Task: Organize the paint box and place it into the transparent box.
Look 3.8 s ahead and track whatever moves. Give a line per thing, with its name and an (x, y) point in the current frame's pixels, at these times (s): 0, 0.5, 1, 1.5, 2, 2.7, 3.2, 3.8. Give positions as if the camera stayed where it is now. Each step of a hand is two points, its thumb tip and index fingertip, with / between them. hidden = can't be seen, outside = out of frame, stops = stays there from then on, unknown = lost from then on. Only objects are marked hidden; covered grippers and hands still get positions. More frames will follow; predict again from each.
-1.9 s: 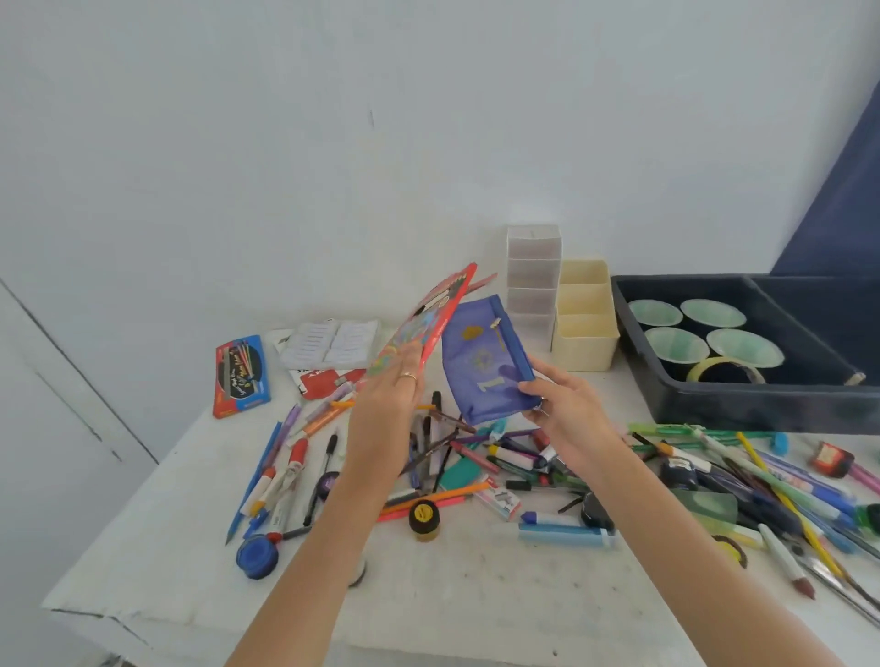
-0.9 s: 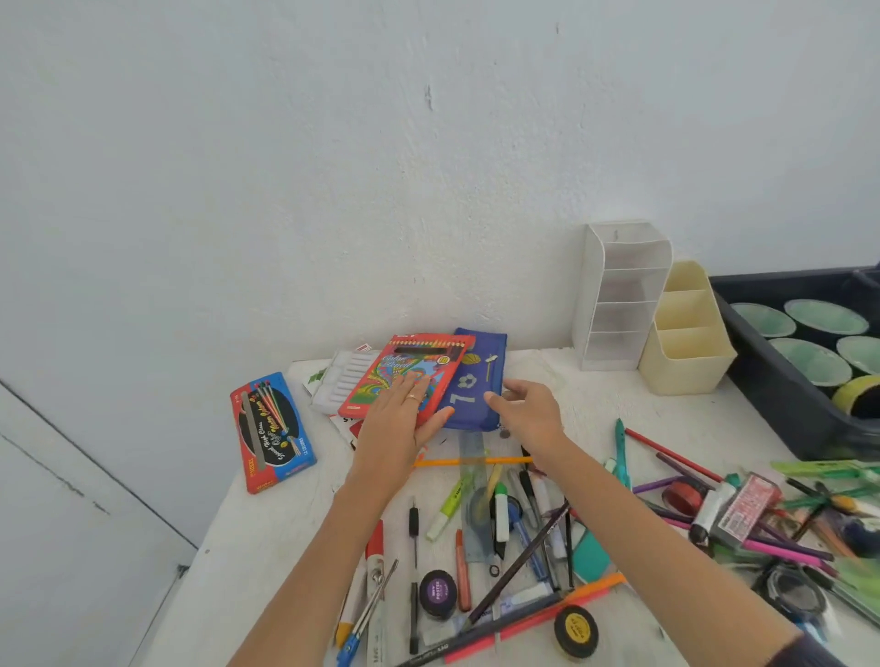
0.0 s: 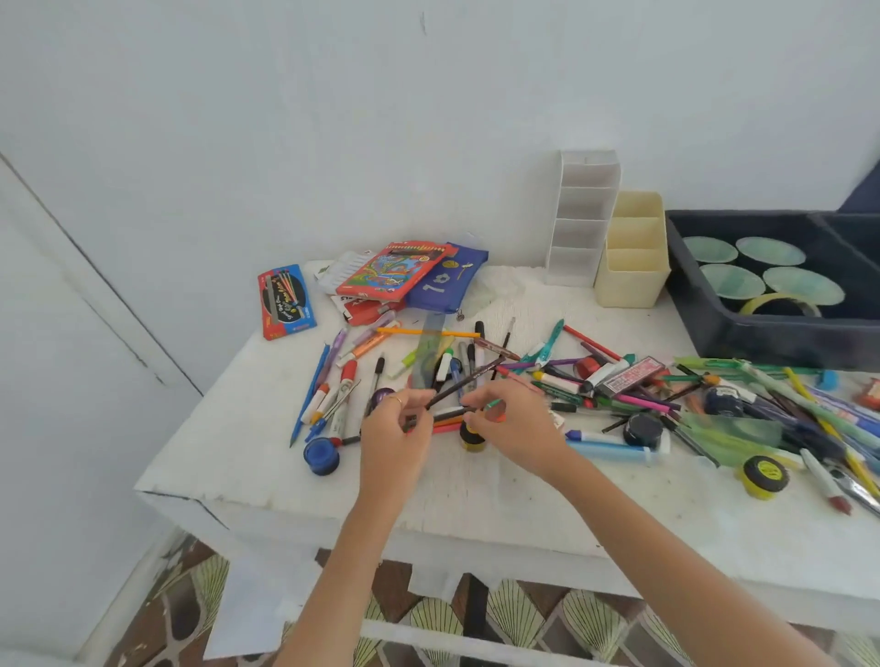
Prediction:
white paint jar: hidden (407, 461) (482, 427) (527, 457) (516, 454) stops
ochre yellow paint jar: (472, 437) (472, 427) (549, 407) (574, 445) (561, 461) (548, 460) stops
left hand: (424, 408)/(436, 390) (431, 463)/(416, 434) (502, 418)/(477, 411) (549, 475)/(533, 450) (529, 471)/(516, 458) (519, 459)/(515, 420) (397, 421)/(395, 400) (339, 464)/(321, 432)
right hand: (467, 411)/(462, 399) (462, 437)/(467, 410) (534, 413)/(545, 388) (564, 454)/(569, 426) (552, 477)/(554, 440) (541, 476)/(553, 442) (410, 404)/(420, 395) (376, 408)/(385, 382)

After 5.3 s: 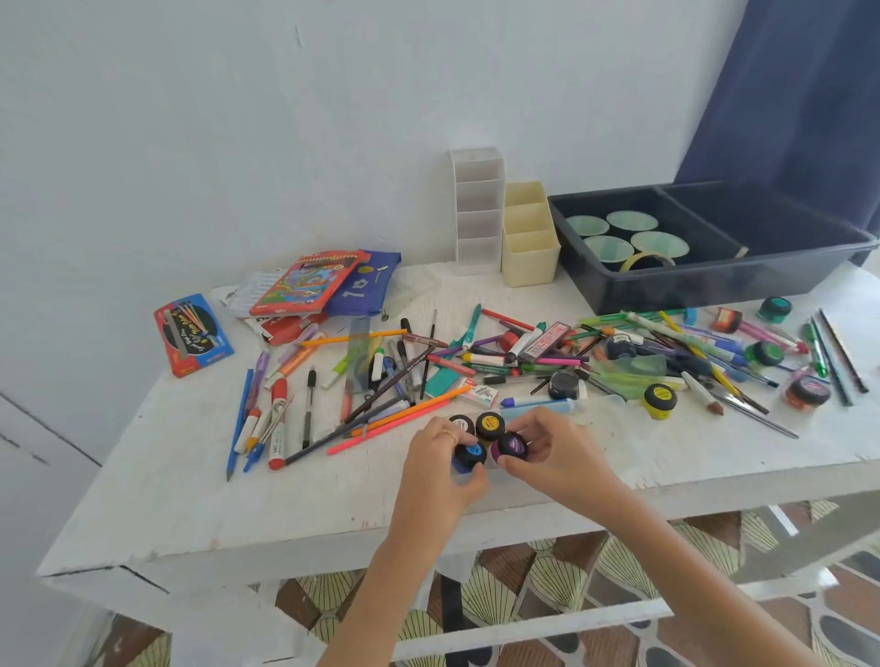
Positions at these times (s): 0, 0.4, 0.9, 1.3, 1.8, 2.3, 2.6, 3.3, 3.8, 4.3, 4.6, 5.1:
purple paint jar: (512, 447) (497, 451) stops
black paint jar: (564, 386) (564, 386) (564, 386) (564, 386) (567, 379) (561, 373) (545, 383) (522, 430) stops
lemon yellow paint jar: (659, 400) (659, 400) (659, 400) (659, 400) (661, 397) (660, 392) (611, 382) (558, 424) stops
left hand: (485, 465)/(481, 441) (476, 447)/(473, 432) (471, 447)/(477, 432) (499, 417)/(504, 404) (586, 376)/(567, 373) (583, 368)/(572, 343) (562, 386)/(548, 366) (533, 434)/(531, 399) (545, 429)/(533, 390) (527, 330)/(524, 328) (522, 326)/(522, 319) (519, 335)/(511, 320)
right hand: (500, 461)/(510, 435) (489, 456)/(502, 433) (492, 445)/(482, 438) (529, 425)/(527, 425) (653, 397)/(641, 373) (647, 395)/(653, 368) (596, 391)/(602, 360) (551, 434)/(546, 406) (546, 433)/(539, 395) (588, 344)/(579, 335) (602, 331)/(616, 316) (594, 337)/(612, 323)

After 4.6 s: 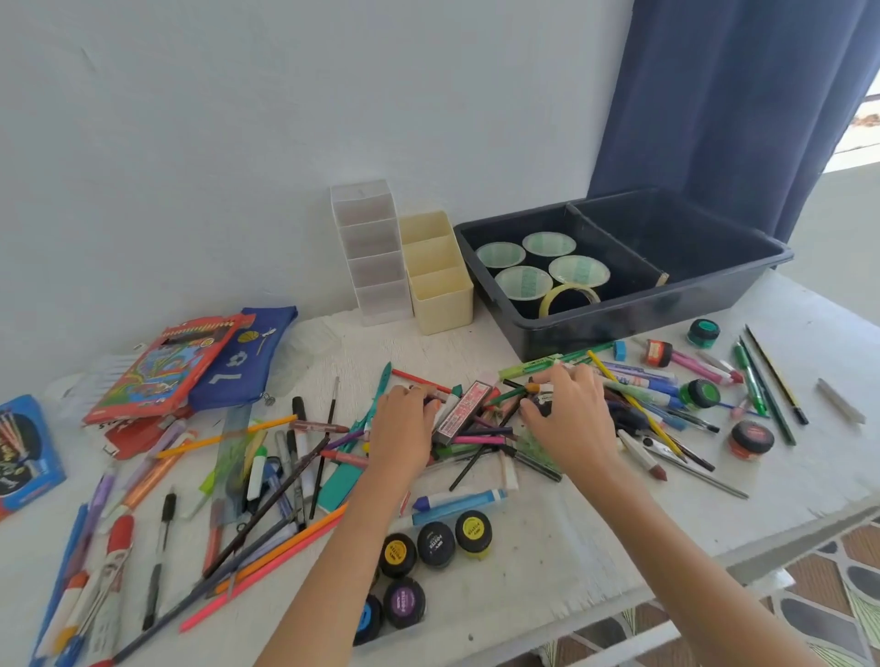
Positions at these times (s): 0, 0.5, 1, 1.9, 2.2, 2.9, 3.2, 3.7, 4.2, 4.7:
red paint jar: hidden (413, 401) (465, 420) (508, 519) stops
dark blue paint jar: (541, 407) (537, 405) (530, 436) (545, 508) stops
green paint jar: (700, 393) (700, 393) (700, 393) (700, 393) (700, 393) (700, 393) (700, 393) (711, 387) (639, 403) (499, 523)
brown paint jar: (749, 440) (749, 440) (749, 440) (749, 440) (749, 440) (749, 440) (756, 434) (744, 425) (671, 421) (564, 505)
left hand: (433, 396)/(435, 383) (431, 406)/(422, 386) (488, 427)/(472, 386) (527, 527)/(518, 486) (527, 532)/(519, 484) (659, 454)/(663, 442) (706, 409)/(710, 378) (728, 399)/(717, 363) (658, 413)/(638, 375) (526, 520)/(494, 484)
right hand: (524, 392)/(538, 371) (515, 403)/(533, 384) (509, 447)/(518, 409) (539, 528)/(533, 484) (550, 525)/(528, 488) (729, 490)/(704, 463) (758, 448)/(755, 418) (726, 431)/(730, 406) (655, 437)/(658, 399) (550, 530)/(547, 488)

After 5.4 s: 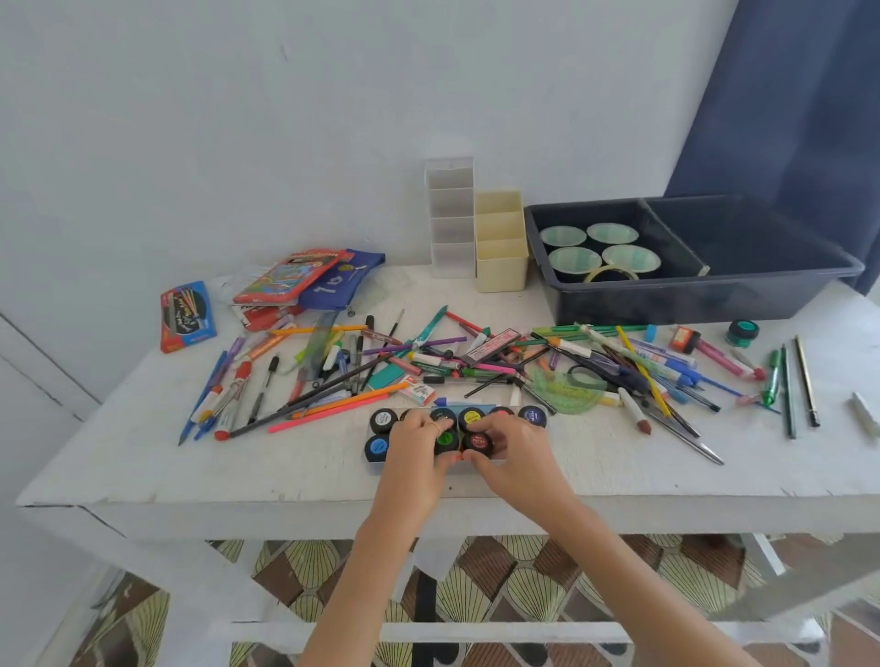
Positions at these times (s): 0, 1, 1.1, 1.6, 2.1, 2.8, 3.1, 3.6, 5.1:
orange paint jar: (685, 340) (685, 340) (685, 340) (685, 340) (685, 340) (673, 338) (667, 337) (657, 335) (506, 443)
teal paint jar: (743, 333) (743, 333) (743, 333) (743, 333) (743, 333) (741, 335) (733, 334) (679, 329) (537, 448)
left hand: (458, 444)/(451, 404) (446, 435)/(450, 406) (445, 433)/(449, 408) (446, 437)/(445, 437) (535, 385)/(535, 383) (703, 335)/(722, 321) (693, 344)/(710, 326) (679, 336)/(665, 311) (520, 439)/(517, 413)
right hand: (465, 449)/(467, 422) (468, 446)/(466, 441) (468, 444)/(466, 437) (473, 446)/(476, 432) (578, 410)/(571, 400) (752, 330)/(740, 321) (732, 330)/(729, 313) (672, 332)/(679, 309) (524, 454)/(530, 432)

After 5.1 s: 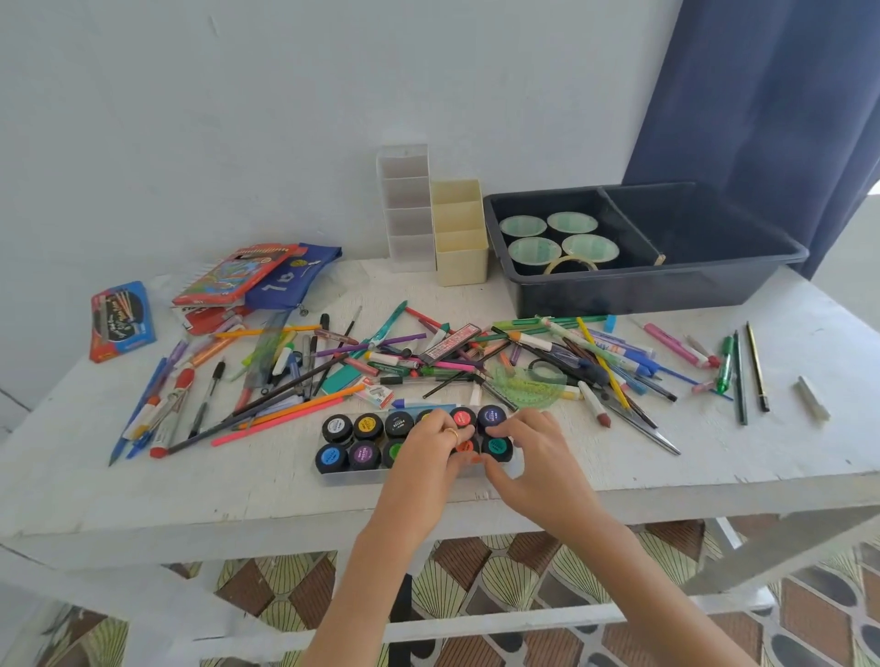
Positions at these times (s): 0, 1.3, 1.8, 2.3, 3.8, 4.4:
red colored pencil box: (236, 275) (236, 275) (236, 275) (236, 275) (142, 312) (132, 309)
blue pencil pouch: (293, 278) (293, 278) (293, 278) (293, 278) (214, 293) (209, 288)
left hand: (478, 441)/(475, 414) (382, 364)/(378, 359) (288, 329)/(288, 332) (223, 299)/(222, 271) (167, 334)/(148, 312) (224, 267)/(228, 252)
right hand: (483, 456)/(489, 433) (405, 395)/(398, 393) (332, 341)/(325, 344) (304, 284)/(304, 279) (215, 297)/(224, 288) (295, 271)/(306, 286)

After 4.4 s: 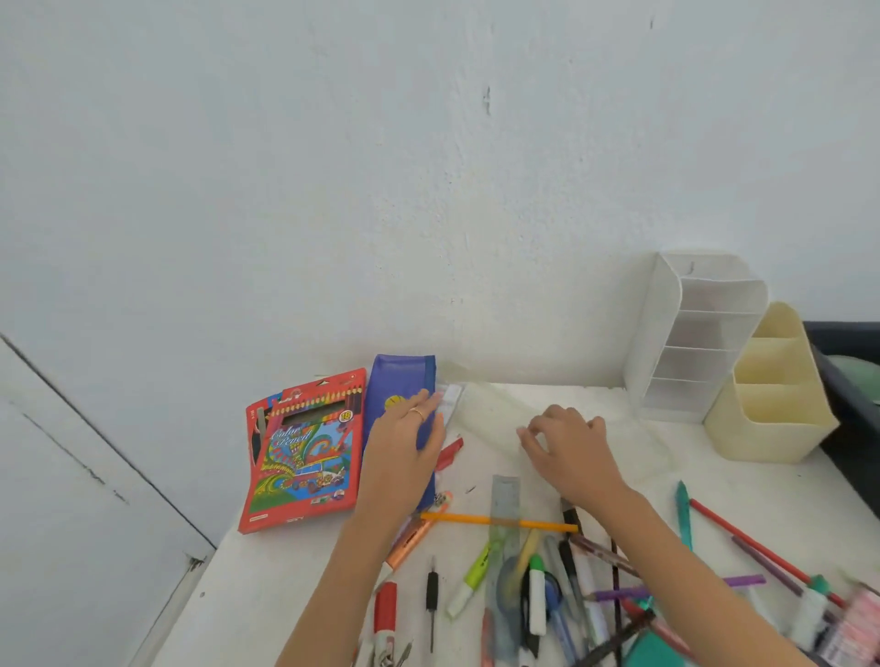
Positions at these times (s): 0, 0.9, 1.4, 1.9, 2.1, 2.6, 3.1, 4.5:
transparent paint box lid: (502, 417) (542, 397) (615, 415) (793, 579) outside outside outside outside
left hand: (438, 416)/(439, 389) (487, 381)/(482, 361) (523, 357)/(516, 354) (626, 489)/(628, 488) (668, 598)/(671, 614) outside outside outside
right hand: (522, 421)/(527, 437) (568, 436)/(602, 386) (675, 489)/(684, 403) outside outside outside outside outside

